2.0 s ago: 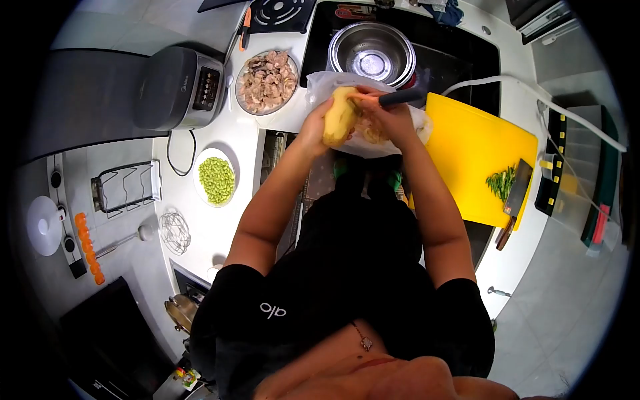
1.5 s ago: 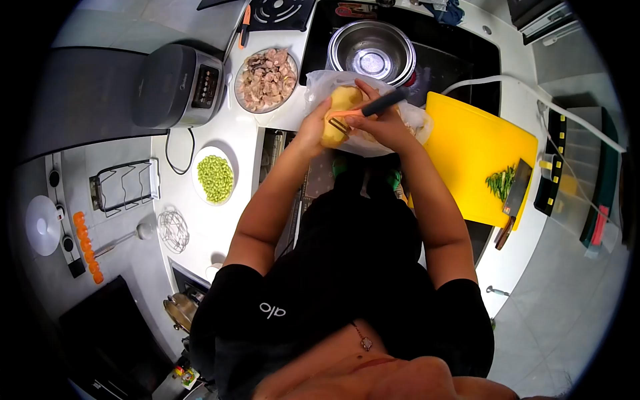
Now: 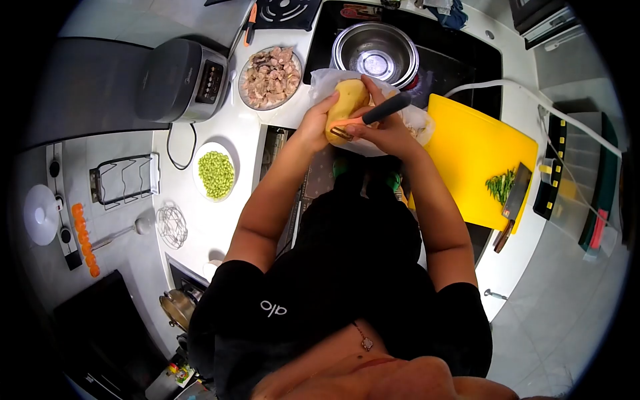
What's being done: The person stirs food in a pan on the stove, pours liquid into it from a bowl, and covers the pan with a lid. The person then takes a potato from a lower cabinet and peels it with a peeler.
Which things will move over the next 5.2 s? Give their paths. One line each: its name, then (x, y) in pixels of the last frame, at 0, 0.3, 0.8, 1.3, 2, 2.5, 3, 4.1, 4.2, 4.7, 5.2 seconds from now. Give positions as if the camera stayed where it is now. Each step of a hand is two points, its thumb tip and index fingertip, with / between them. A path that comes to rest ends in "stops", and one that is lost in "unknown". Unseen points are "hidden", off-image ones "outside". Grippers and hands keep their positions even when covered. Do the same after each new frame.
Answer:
orange peeler with dark gray handle: (370, 116) (384, 105) (388, 102) (395, 105) (394, 97) (393, 107) (398, 106) (404, 110) (399, 112) (397, 113) (387, 115)
left hand: (335, 91)/(356, 93) (338, 96)/(356, 102) (332, 94)/(349, 100) (327, 96)/(345, 102) (353, 140)/(355, 103) (343, 118)/(343, 96) (345, 116)/(339, 98) (333, 113)/(336, 99) (334, 113)/(337, 99) (347, 116)/(342, 100) (343, 116)/(338, 97)
right hand: (351, 131)/(366, 84) (366, 115)/(370, 83) (372, 99)/(368, 87) (372, 110)/(374, 88) (377, 102)/(377, 98) (374, 103)/(368, 103) (382, 106)/(382, 103) (382, 109)/(384, 102) (377, 109)/(372, 105) (378, 110)/(373, 107) (367, 110)/(363, 102)

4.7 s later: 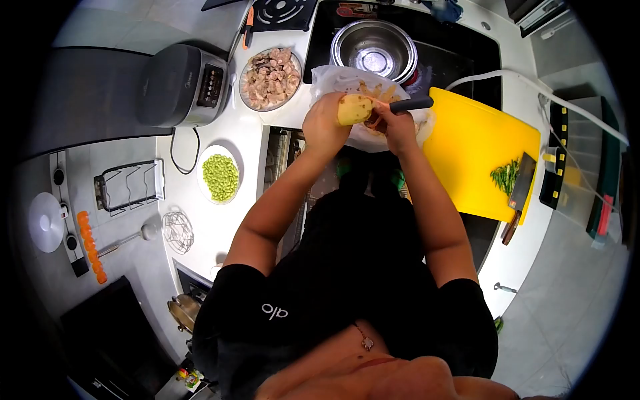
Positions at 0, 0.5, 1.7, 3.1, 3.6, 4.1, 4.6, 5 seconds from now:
large yellow potato: (352, 109) (346, 107) (353, 106) (351, 112) (349, 107) (351, 107) (329, 97) (347, 98)
orange peeler with dark gray handle: (397, 106) (387, 108) (397, 100) (392, 100) (403, 104) (399, 106) (403, 107) (416, 99)
left hand: (347, 111)/(341, 95) (344, 112)/(337, 93) (351, 110)/(343, 92) (340, 111)/(346, 95) (336, 109)/(339, 92) (344, 112)/(342, 94) (338, 94)/(327, 80) (346, 111)/(340, 84)
right hand: (378, 104)/(373, 102) (367, 104)/(363, 97) (380, 95)/(374, 97) (374, 98)/(368, 99) (385, 102)/(378, 99) (379, 102)/(374, 102) (387, 101)/(380, 97) (399, 94)/(387, 93)

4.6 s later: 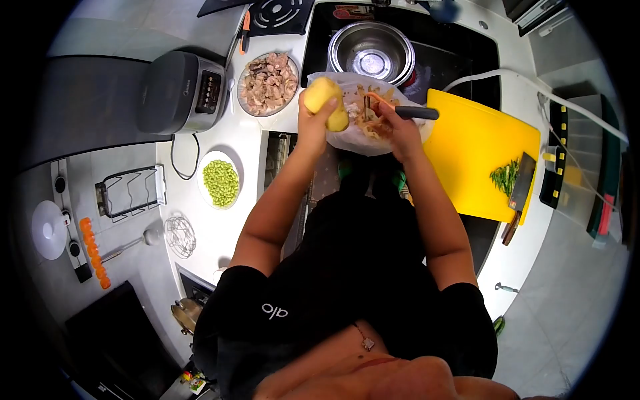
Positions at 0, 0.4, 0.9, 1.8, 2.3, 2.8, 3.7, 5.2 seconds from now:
large yellow potato: (326, 103) (344, 105) (349, 126) (340, 124) (340, 129) (337, 128) (338, 124) (347, 135)
orange peeler with dark gray handle: (400, 111) (413, 103) (402, 102) (392, 106) (392, 100) (396, 103) (402, 103) (396, 100)
left hand: (334, 100)/(324, 86) (343, 118)/(337, 90) (349, 145)/(355, 119) (348, 136)/(346, 122) (349, 140)/(351, 123) (347, 134)/(350, 123) (335, 115)/(350, 117) (344, 131)/(360, 128)
right hand: (384, 106)/(377, 102) (396, 99)/(384, 98) (383, 105)/(373, 103) (370, 102)/(368, 102) (370, 99)/(365, 100) (374, 98)/(371, 98) stops

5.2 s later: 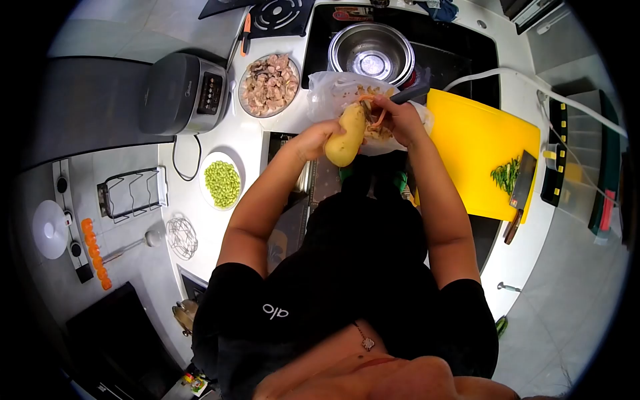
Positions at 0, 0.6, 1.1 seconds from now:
left hand: (344, 130)/(360, 127) (347, 138)/(349, 116) (351, 134)/(357, 120)

